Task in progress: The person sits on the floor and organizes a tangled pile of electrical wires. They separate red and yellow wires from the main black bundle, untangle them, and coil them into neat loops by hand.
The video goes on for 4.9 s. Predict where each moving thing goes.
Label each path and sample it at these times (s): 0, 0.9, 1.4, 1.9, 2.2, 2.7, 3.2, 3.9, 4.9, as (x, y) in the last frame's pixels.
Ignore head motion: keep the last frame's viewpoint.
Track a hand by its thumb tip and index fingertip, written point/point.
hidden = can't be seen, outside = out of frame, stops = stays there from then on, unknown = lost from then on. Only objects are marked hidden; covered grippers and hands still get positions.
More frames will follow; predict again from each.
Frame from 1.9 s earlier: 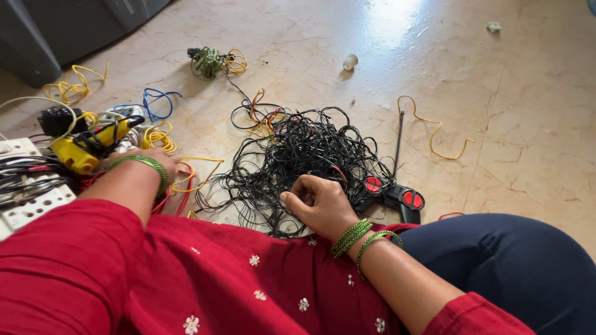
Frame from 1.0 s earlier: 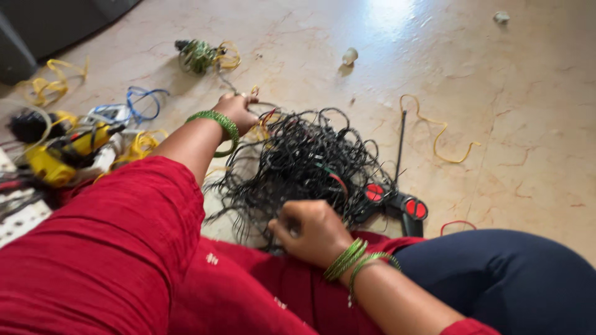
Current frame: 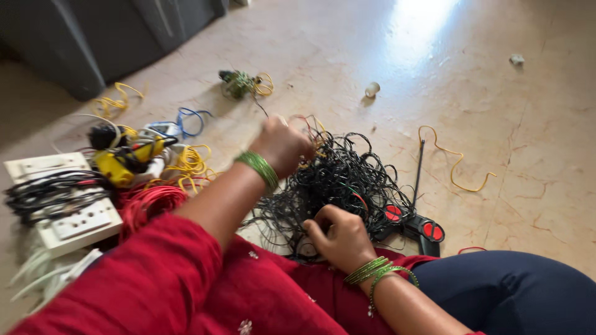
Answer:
short red wire: (305, 138) (290, 179) (222, 171) (221, 154) (246, 140) (296, 191) (302, 188) (324, 196) (327, 167)
short yellow wire: (315, 149) (291, 191) (261, 182) (309, 157) (299, 160) (306, 166) (307, 165) stops
left hand: (298, 149)/(311, 155) (279, 183)/(284, 175) (155, 131)/(171, 134) (193, 113)/(197, 104) (253, 146)/(258, 128) (301, 201)/(292, 197) (295, 177)/(284, 184) (310, 223)/(317, 216) (305, 189)/(296, 182)
right hand: (307, 224)/(318, 224) (314, 208)/(309, 197) (314, 203)/(309, 198) (344, 180)/(342, 178) (321, 190)/(324, 183) (305, 210)/(297, 185) (326, 186)/(314, 192) (328, 172)/(323, 169) (352, 158)/(346, 164)

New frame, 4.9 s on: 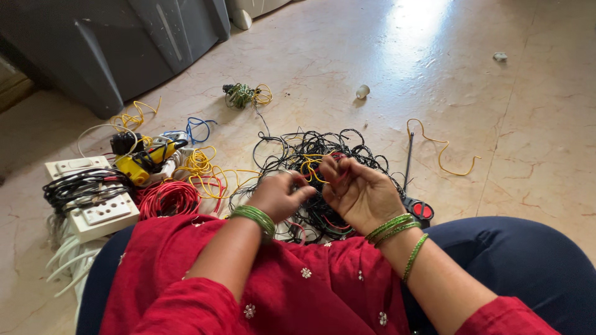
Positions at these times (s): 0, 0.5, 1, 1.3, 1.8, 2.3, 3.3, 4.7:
short red wire: (331, 167) (317, 189) (315, 176) (328, 177) (311, 189) (322, 181) (321, 178) (316, 188)
left hand: (311, 191)/(303, 186) (312, 183)/(301, 189) (294, 174)/(296, 167) (284, 155)/(292, 144) (313, 181)/(316, 176) (304, 165)/(311, 179) (318, 193)/(311, 205) (323, 189)/(324, 192)
right hand: (354, 161)/(348, 166) (327, 181)/(323, 185) (324, 188)/(329, 186) (335, 187)/(340, 189) (318, 203)/(318, 203) (336, 176)/(329, 185) (326, 184)/(315, 178) (319, 199)/(311, 198)

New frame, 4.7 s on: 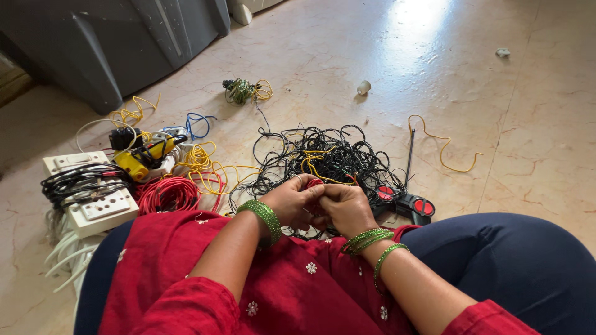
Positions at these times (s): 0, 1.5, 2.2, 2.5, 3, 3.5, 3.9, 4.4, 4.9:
short red wire: (315, 184) (192, 184) (199, 175) stops
short yellow wire: (313, 163) (313, 163) (313, 163) (310, 179) (276, 162) (301, 180) (293, 187) (300, 184) (305, 194)
left hand: (322, 185)/(323, 189) (187, 176)/(175, 163) (296, 176)/(297, 154) (309, 194)/(311, 176) (250, 139)/(253, 135) (281, 160)/(283, 156) (282, 168)/(285, 166) (282, 179)/(290, 161) (297, 189)/(301, 187)
right hand: (318, 196)/(310, 194) (306, 213)/(302, 220) (322, 200)/(318, 210) (318, 200)/(314, 205) (311, 204)/(323, 180) (338, 181)/(332, 162) (296, 214)/(296, 193) (306, 205)/(295, 201) (305, 218)/(296, 207)

